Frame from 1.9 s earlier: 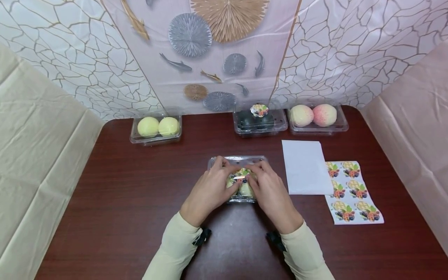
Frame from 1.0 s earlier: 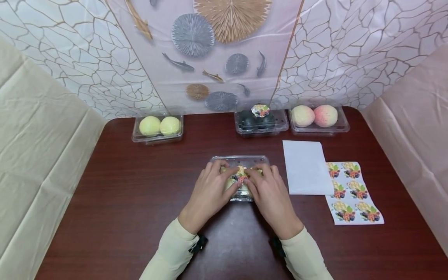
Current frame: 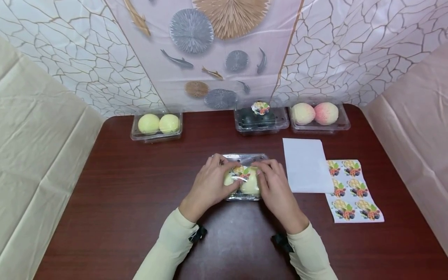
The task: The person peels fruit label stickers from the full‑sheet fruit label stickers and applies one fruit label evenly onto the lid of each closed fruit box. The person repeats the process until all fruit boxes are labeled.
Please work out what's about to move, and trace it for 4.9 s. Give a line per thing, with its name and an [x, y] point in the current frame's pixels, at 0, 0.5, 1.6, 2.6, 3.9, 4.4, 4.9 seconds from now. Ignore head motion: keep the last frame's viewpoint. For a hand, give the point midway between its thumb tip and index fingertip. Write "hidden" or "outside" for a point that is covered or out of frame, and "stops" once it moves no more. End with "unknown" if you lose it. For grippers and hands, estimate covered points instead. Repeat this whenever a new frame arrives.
clear plastic box of yellow pears: [241, 177] [240, 178] [228, 171] [212, 152] [211, 125] stops
colorful fruit label sticker: [242, 173] [241, 174] [210, 117] stops
left hand: [245, 173] [245, 173] [218, 172] [204, 161] [208, 140] [189, 124] [152, 110]
right hand: [258, 168] [261, 168] [248, 171] [230, 159] [223, 143] [223, 139] [221, 136]

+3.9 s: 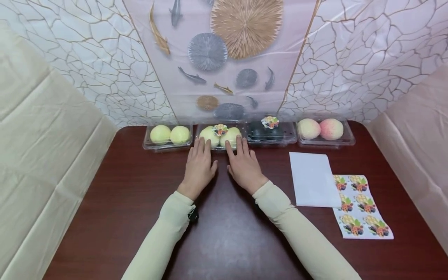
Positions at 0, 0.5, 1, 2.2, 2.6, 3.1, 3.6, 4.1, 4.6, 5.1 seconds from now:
clear plastic box of yellow pears: [169, 136] [169, 136] [169, 135] [170, 157] [174, 167] [188, 184] [207, 201] [226, 204] [240, 203] [246, 202]
left hand: [217, 150] [199, 135] [165, 121] [165, 146] [169, 156] [178, 173] [197, 189] [213, 195] [227, 198] [234, 201]
right hand: [232, 154] [231, 150] [230, 147] [196, 166] [197, 170] [214, 187] [235, 201] [254, 203] [271, 198] [277, 195]

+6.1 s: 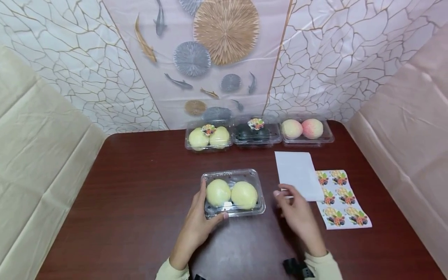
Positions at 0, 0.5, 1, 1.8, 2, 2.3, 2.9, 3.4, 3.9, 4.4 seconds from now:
sheet of fruit label stickers: [338, 198] [339, 201] [345, 200] [303, 211] [280, 217] [260, 221] [257, 225] [255, 231] [256, 234] [254, 240]
colorful fruit label sticker: [322, 178] [322, 178] [322, 178] [322, 178] [322, 178] [322, 178] [250, 196] [243, 205] [244, 207] [247, 206]
left hand: [220, 194] [219, 193] [219, 194] [222, 194] [235, 194] [252, 205] [251, 208] [247, 212] [247, 215] [243, 216]
right hand: [281, 188] [346, 183] [356, 185] [310, 185] [289, 190] [268, 200] [254, 206] [249, 211] [249, 214] [254, 220]

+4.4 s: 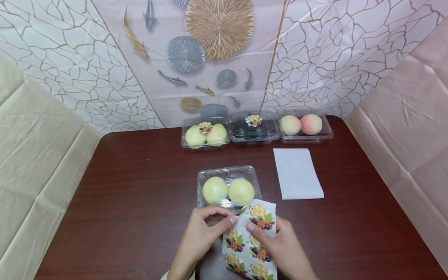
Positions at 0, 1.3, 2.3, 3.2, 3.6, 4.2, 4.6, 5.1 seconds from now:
sheet of fruit label stickers: [251, 241] [295, 204] stops
colorful fruit label sticker: [239, 212] [218, 200] [229, 210] [227, 190] [227, 185] stops
left hand: [240, 217] [219, 204] [226, 204] [223, 189] [226, 183] stops
right hand: [250, 220] [299, 183] [246, 208] [242, 187] [240, 181] [238, 181] stops

